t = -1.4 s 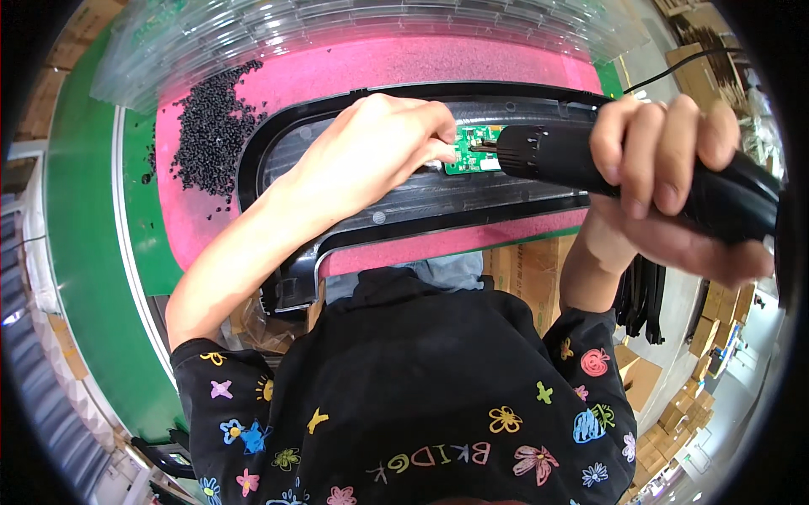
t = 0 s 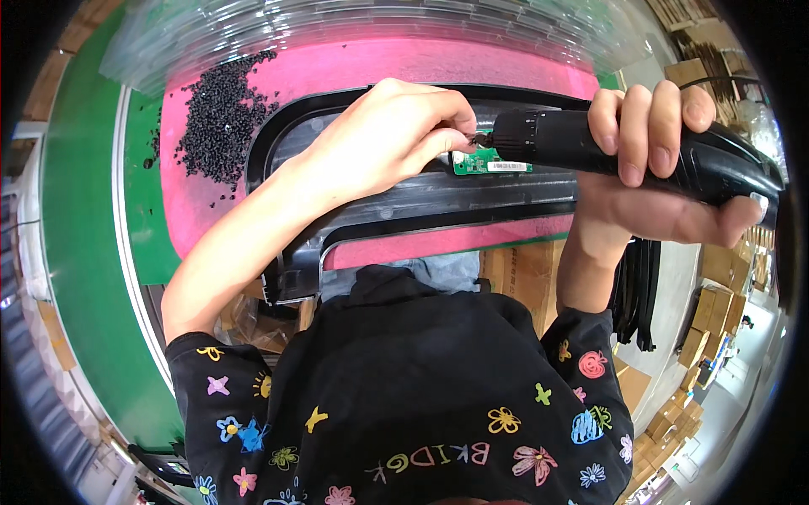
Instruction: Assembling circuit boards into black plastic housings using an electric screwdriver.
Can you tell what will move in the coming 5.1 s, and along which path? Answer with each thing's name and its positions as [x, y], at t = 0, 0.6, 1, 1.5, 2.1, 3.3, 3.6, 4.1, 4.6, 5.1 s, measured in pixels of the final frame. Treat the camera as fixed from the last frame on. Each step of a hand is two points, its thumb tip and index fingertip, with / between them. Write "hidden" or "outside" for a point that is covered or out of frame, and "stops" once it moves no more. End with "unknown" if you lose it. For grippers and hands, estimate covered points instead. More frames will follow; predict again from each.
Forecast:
black electric screwdriver: [626, 149] [629, 150] [616, 147] [441, 99] [528, 59] [658, 148] [642, 145] [567, 67] stops
black plastic housing: [430, 187] [430, 187] [430, 187] [430, 187] [430, 187] [430, 187] [430, 187] [452, 155] [442, 192] [105, 257]
green circuit board: [493, 158] [493, 158] [493, 158] [493, 158] [493, 158] [493, 158] [493, 158] [502, 148] [475, 194] [85, 265]
left hand: [464, 138]/[462, 123] [459, 143]/[463, 127] [456, 124]/[455, 114] [405, 137]/[408, 114] [406, 126]/[405, 121] [443, 157]/[464, 125] [445, 142]/[459, 113] [295, 226]/[281, 259] [298, 304]/[325, 275] [184, 420]/[167, 384]
right hand: [755, 253]/[702, 123] [749, 261]/[688, 113] [702, 209]/[604, 104] [450, 182]/[468, 112] [671, 206]/[621, 124] [696, 171]/[632, 111] [662, 175]/[606, 109] [677, 67]/[657, 47] unknown

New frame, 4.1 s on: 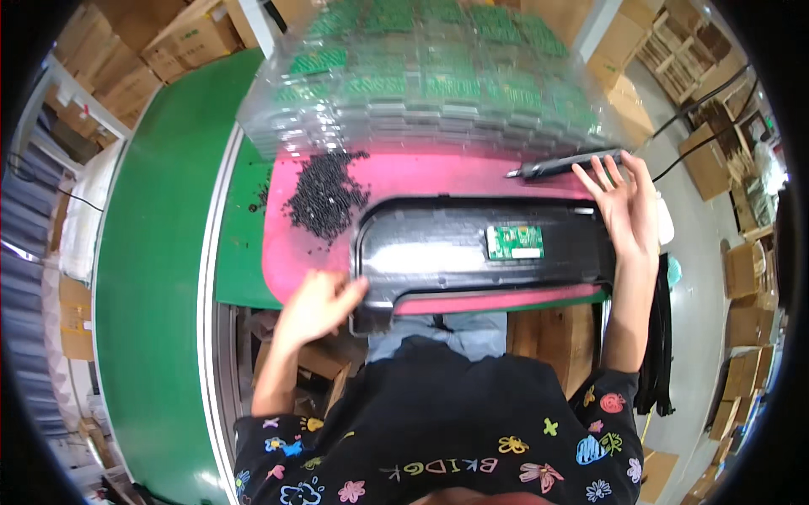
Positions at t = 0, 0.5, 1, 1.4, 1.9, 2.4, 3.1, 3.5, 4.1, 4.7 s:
black plastic housing: [480, 250] [464, 280] [187, 271] [117, 354] [118, 380] [109, 399] stops
green circuit board: [514, 241] [495, 268] [180, 260] [110, 346] [113, 379] [90, 394] [90, 394] [90, 394] [90, 394] hidden
left hand: [365, 285]/[348, 310] [352, 349]/[377, 334] [205, 431]/[200, 397] [177, 417]/[171, 393] [168, 414]/[167, 392] [213, 341]/[220, 332] [367, 305]/[371, 299] [367, 307]/[369, 303] [357, 306]/[352, 316] [316, 291]/[319, 286]

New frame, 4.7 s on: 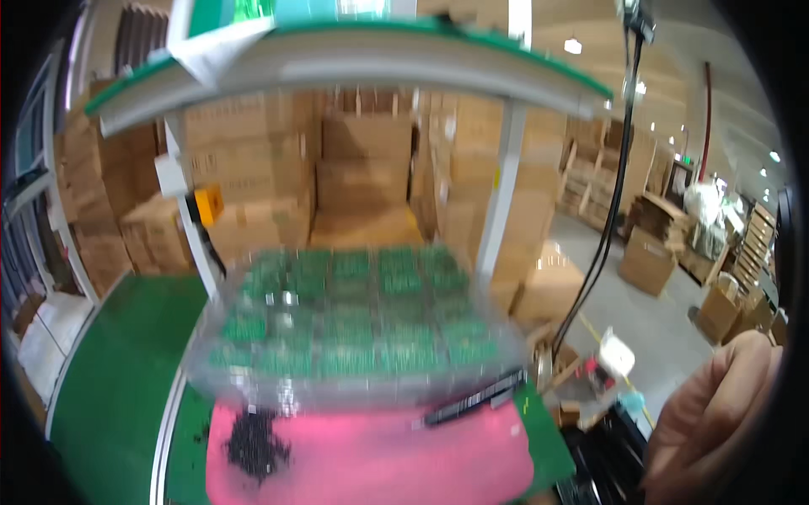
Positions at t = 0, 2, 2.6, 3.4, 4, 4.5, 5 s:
black plastic housing: hidden [604, 463] [415, 492] [407, 495] [415, 501] stops
green circuit board: hidden hidden hidden [388, 333] [447, 463] [426, 482] [424, 485]
left hand: outside [326, 498]/[332, 496] outside/[297, 503] [295, 504]/[291, 494] [409, 490]/[419, 459] [393, 503]/[404, 474] [397, 504]/[405, 476]
right hand: [543, 453]/[543, 427] outside [418, 426]/[421, 411] [393, 348]/[401, 291] [462, 480]/[476, 429] [455, 494]/[450, 466] [456, 496]/[448, 467]

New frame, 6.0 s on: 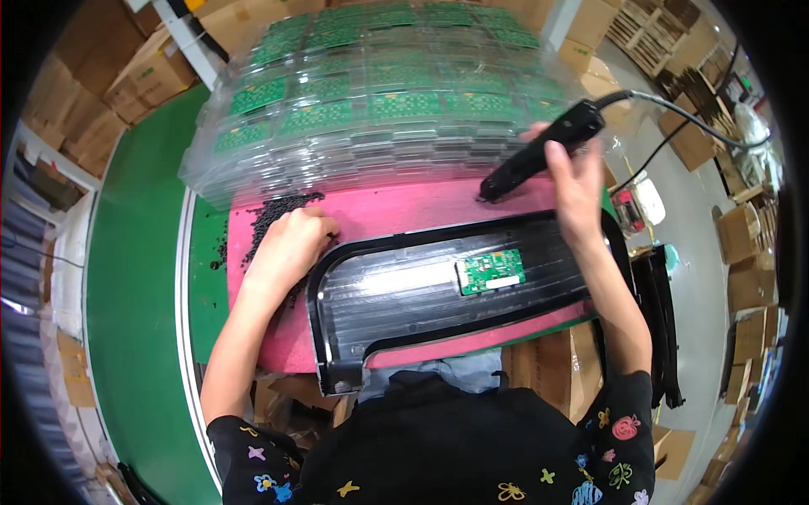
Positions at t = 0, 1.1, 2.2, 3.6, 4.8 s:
black electric screwdriver: [541, 151] [649, 284] [604, 221] [569, 210] [587, 245]
bunch of small black screws: [326, 235] [498, 284] hidden hidden [457, 267]
left hand: [324, 239]/[329, 229] [477, 281]/[483, 266] [462, 295]/[460, 281] [452, 262]/[442, 253] [444, 253]/[448, 251]
right hand: [563, 140]/[575, 115] [738, 326]/[701, 263] [621, 230]/[582, 203] [623, 201]/[564, 183] [662, 291]/[585, 223]

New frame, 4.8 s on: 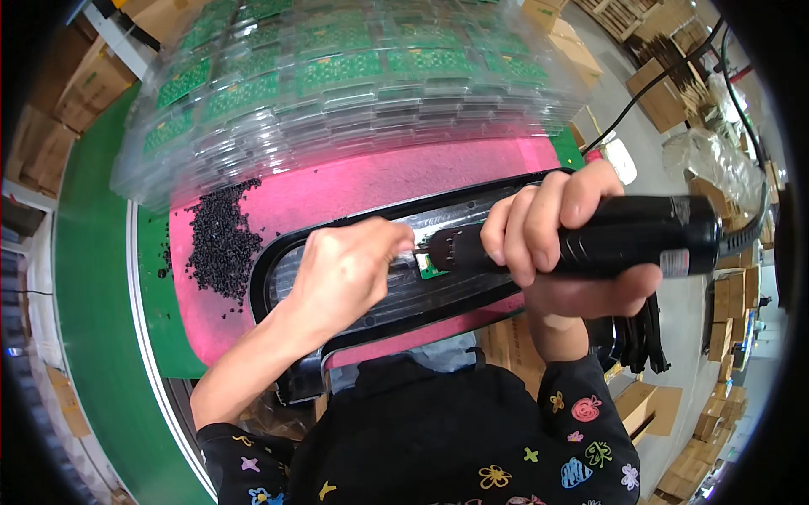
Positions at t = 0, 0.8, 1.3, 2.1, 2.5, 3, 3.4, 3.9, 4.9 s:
black electric screwdriver: [575, 240] [517, 205] [512, 213] [536, 246] [521, 262] [519, 266] [561, 285] [610, 218] [589, 175]
bunch of small black screws: [412, 251] hidden hidden hidden hidden hidden [429, 264] hidden hidden
left hand: [396, 237]/[400, 233] [399, 241]/[397, 230] [398, 248]/[393, 236] [412, 239]/[386, 247] [409, 240]/[396, 240] [404, 268]/[402, 255] [418, 273]/[419, 257] [419, 319]/[433, 224] [249, 311]/[249, 324]
right hand: [669, 299]/[570, 204] [509, 242]/[473, 180] [533, 260]/[482, 180] [570, 278]/[503, 215] [555, 336]/[492, 245] [465, 341]/[443, 253] [651, 377]/[590, 256] [633, 240]/[577, 194] [603, 157]/[563, 153]

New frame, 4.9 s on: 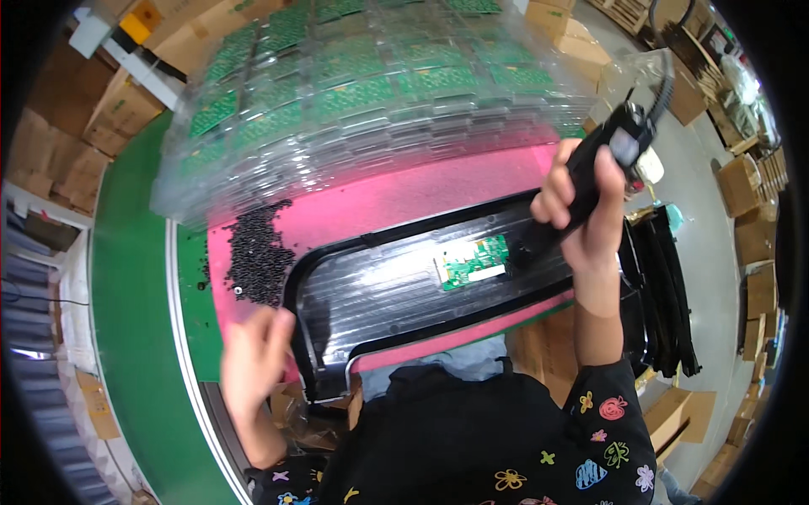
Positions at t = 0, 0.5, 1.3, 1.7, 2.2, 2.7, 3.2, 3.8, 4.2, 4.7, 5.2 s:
black electric screwdriver: [588, 174] [494, 168] stops
black plastic housing: [436, 278] [451, 274] [99, 237] [126, 387] [145, 420] stops
green circuit board: [471, 261] [483, 260] [188, 371] [126, 387] [141, 417] stops
black plastic housing: [674, 290] [674, 290] [671, 285] [684, 287] [598, 238] [440, 277] [453, 286] stops
green circuit board: hidden hidden hidden hidden [221, 111] [221, 111] [220, 107] [421, 184] [480, 232] [465, 263] [468, 262]
left hand: [282, 316]/[282, 328] [315, 376]/[365, 384] [130, 418]/[132, 375] [146, 401]/[147, 385] [295, 306]/[304, 276] [320, 317]/[314, 314] [321, 323]/[317, 322] [382, 280]/[352, 188] [434, 267]/[437, 215] [434, 290]/[432, 253] [435, 292]/[435, 247]
right hand: [600, 155]/[564, 155] [608, 223]/[605, 177] [671, 283]/[680, 277] [688, 284]/[696, 281] [632, 310]/[629, 297] [364, 202]/[347, 168] [239, 116]/[207, 80] [422, 257]/[432, 83] [518, 251]/[521, 191] [502, 276]/[501, 232] [504, 279]/[500, 225]

